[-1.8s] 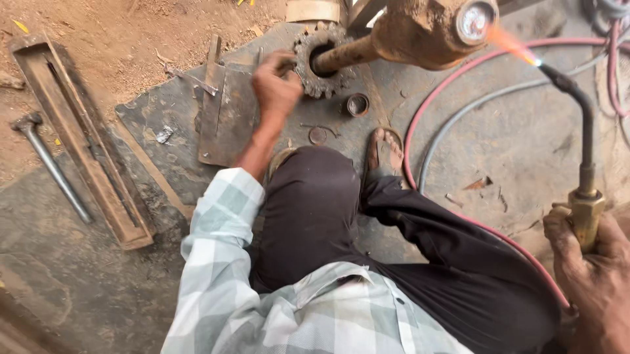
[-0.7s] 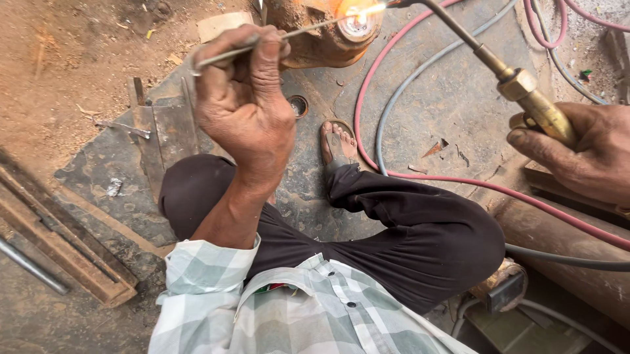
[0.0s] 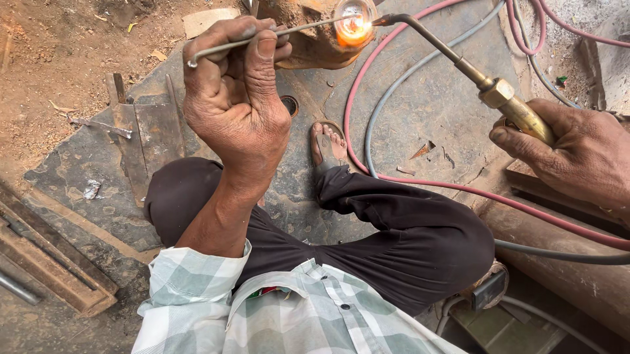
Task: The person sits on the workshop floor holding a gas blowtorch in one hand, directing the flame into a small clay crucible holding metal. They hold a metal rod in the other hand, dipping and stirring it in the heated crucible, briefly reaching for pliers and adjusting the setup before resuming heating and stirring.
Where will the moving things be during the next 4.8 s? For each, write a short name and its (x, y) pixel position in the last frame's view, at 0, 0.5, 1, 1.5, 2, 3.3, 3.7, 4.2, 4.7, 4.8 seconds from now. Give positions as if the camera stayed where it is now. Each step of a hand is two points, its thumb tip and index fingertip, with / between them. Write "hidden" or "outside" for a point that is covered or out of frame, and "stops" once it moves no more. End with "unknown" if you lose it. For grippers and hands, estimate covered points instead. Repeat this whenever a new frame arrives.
thin metal rod with bent end: (271, 35) (278, 37) (272, 42) (257, 49) (271, 44) (284, 34) (288, 34) stops
left hand: (268, 47)/(251, 29) (274, 52)/(257, 30) (274, 53)/(258, 33) (280, 52)/(267, 35) (279, 52)/(262, 30) (280, 51)/(263, 29) (282, 51)/(266, 29) (285, 50)/(272, 36) stops
right hand: (498, 140)/(509, 138) (493, 140)/(507, 137) (491, 141)/(501, 138) stops

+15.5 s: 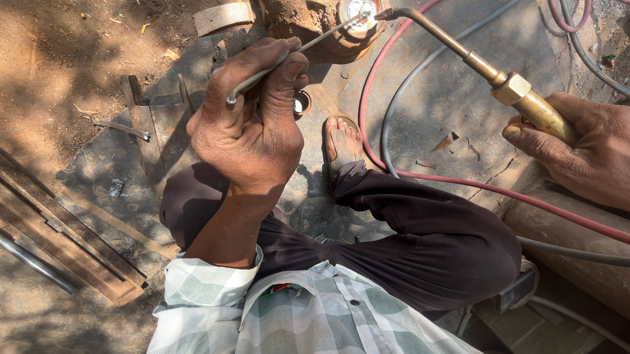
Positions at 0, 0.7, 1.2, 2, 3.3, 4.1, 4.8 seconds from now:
thin metal rod with bent end: (296, 51) (292, 53) (281, 53) (284, 57) (279, 56) (274, 56) (251, 51)
left hand: (297, 67)/(278, 51) (292, 65)/(273, 48) (281, 65)/(262, 50) (283, 67)/(264, 52) (280, 65)/(266, 52) (276, 62)/(258, 51) (256, 55)/(239, 50)

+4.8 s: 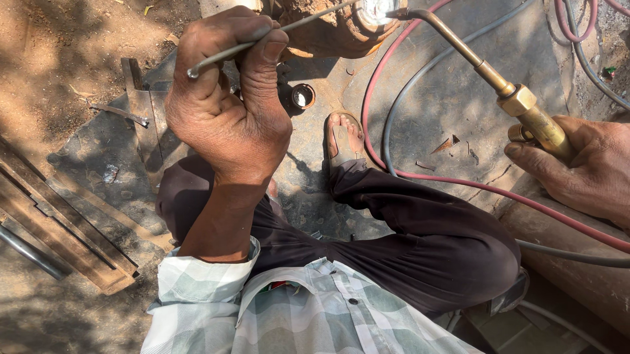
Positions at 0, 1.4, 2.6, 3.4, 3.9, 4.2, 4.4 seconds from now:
brass gas blowtorch: (512, 94) (512, 94) (505, 87) (504, 81) (506, 84) (504, 83) (509, 80)
thin metal rod with bent end: (274, 32) (281, 30) (288, 29) (281, 23) stops
left hand: (279, 37)/(262, 31) (277, 35)/(265, 29) (285, 29)/(271, 26) (281, 23)/(272, 20) stops
right hand: (514, 154)/(523, 145) (511, 144)/(519, 138) (506, 138)/(515, 129) stops

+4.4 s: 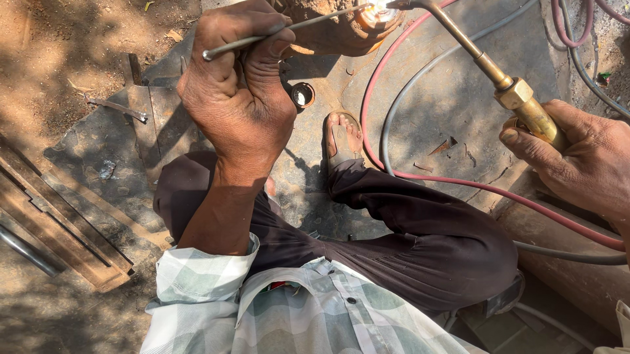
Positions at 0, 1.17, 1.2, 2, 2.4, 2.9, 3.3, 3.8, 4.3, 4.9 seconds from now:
brass gas blowtorch: (508, 88) (507, 92) (506, 92) (511, 88) (508, 92) (497, 97) (485, 103) (476, 104) (468, 103) (473, 104)
thin metal rod with bent end: (287, 29) (296, 32) (294, 32) (289, 31) (289, 30) (294, 32) (281, 37) (274, 45) stops
left hand: (287, 28)/(275, 27) (296, 29)/(285, 28) (294, 29)/(284, 28) (293, 28)/(282, 27) (292, 29)/(280, 24) (288, 33)/(276, 28) (274, 36)/(260, 37) (268, 49)/(250, 43) (263, 50)/(246, 46) (267, 52)/(253, 49)
right hand: (507, 142)/(516, 135) (509, 144)/(516, 140) (510, 144)/(517, 141) (511, 143)/(514, 140) (506, 144)/(513, 138) (495, 148)/(499, 141) (489, 148)/(492, 144) (479, 151)/(482, 147) (469, 152)/(479, 145) (479, 150)/(483, 141)

